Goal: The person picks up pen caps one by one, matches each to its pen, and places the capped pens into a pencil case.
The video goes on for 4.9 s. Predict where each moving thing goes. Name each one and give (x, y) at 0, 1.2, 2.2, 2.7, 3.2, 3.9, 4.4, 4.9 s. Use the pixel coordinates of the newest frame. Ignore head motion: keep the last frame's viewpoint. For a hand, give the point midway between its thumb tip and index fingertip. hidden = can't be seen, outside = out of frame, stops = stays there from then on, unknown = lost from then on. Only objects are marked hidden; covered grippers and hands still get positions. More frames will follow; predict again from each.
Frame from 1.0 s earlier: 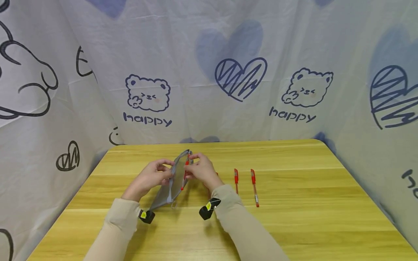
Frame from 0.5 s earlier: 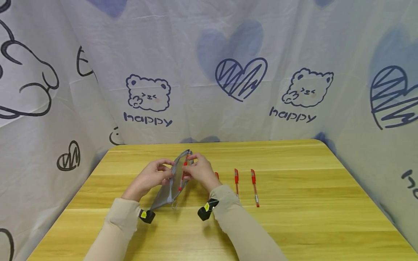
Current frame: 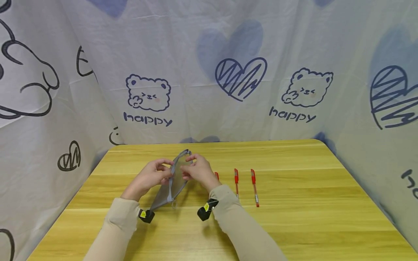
red capped pen: hidden (209, 192) (209, 192) (209, 192) (209, 193) (205, 192) (204, 186) (202, 181)
right hand: (183, 163) (190, 162) (204, 167) (204, 170) (202, 175) (199, 172) (203, 167) (203, 162)

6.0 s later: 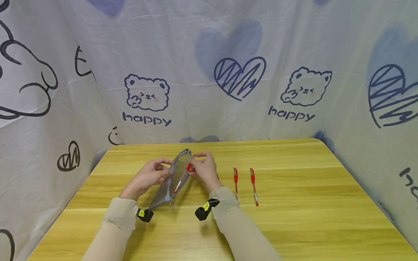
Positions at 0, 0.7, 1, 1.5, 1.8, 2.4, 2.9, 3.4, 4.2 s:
right hand: (192, 156) (186, 159) (188, 158) (199, 159) (204, 161) (212, 167) (214, 172) (214, 175) (214, 176)

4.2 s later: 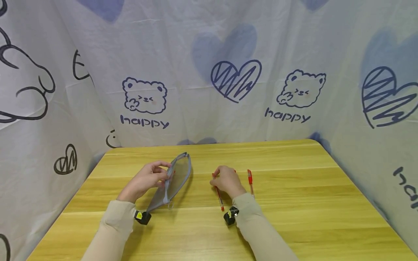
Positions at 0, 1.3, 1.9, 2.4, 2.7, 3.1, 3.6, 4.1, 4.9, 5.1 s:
red capped pen: (218, 192) (214, 184) (209, 180) (202, 176) (196, 174) (190, 173) (184, 175) (173, 176) stops
right hand: (211, 177) (209, 170) (206, 165) (201, 162) (197, 161) (192, 160) (188, 160) (186, 161) (194, 163) (197, 164)

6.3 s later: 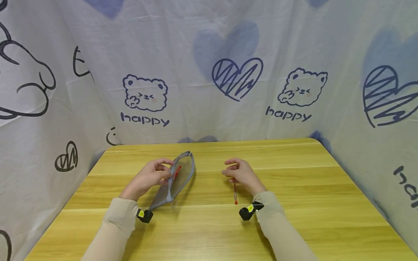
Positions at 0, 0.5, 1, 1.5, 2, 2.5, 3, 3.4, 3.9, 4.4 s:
red capped pen: (235, 186) (235, 186) (235, 186) (236, 187) (236, 188) (236, 188) (235, 187) (232, 185) (229, 182) (220, 175)
right hand: (221, 166) (226, 166) (229, 168) (230, 169) (230, 171) (229, 170) (228, 169) (226, 167) (223, 163) (217, 159)

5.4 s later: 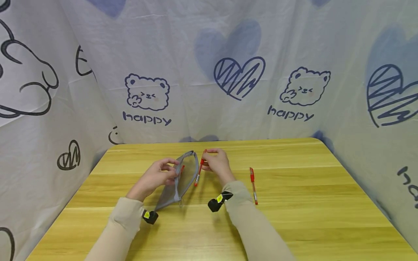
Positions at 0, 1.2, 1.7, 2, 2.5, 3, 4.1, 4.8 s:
red capped pen: (201, 168) (183, 173) hidden hidden hidden hidden hidden hidden
right hand: (203, 152) (192, 158) (194, 157) (199, 157) (212, 159) (222, 161) (245, 165) (247, 170)

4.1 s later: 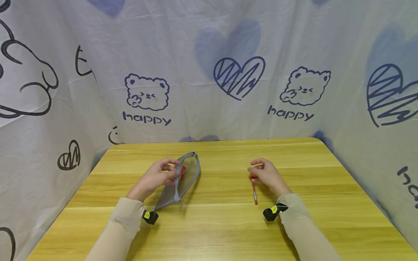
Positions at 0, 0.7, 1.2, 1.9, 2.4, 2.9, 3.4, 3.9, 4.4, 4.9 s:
red capped pen: (253, 186) (253, 185) (253, 185) (254, 182) (250, 181) (240, 175) (220, 170) (202, 168) (191, 170) (185, 172)
right hand: (245, 165) (247, 170) (247, 170) (248, 167) (245, 166) (236, 162) (219, 157) (204, 155) (195, 158) (192, 160)

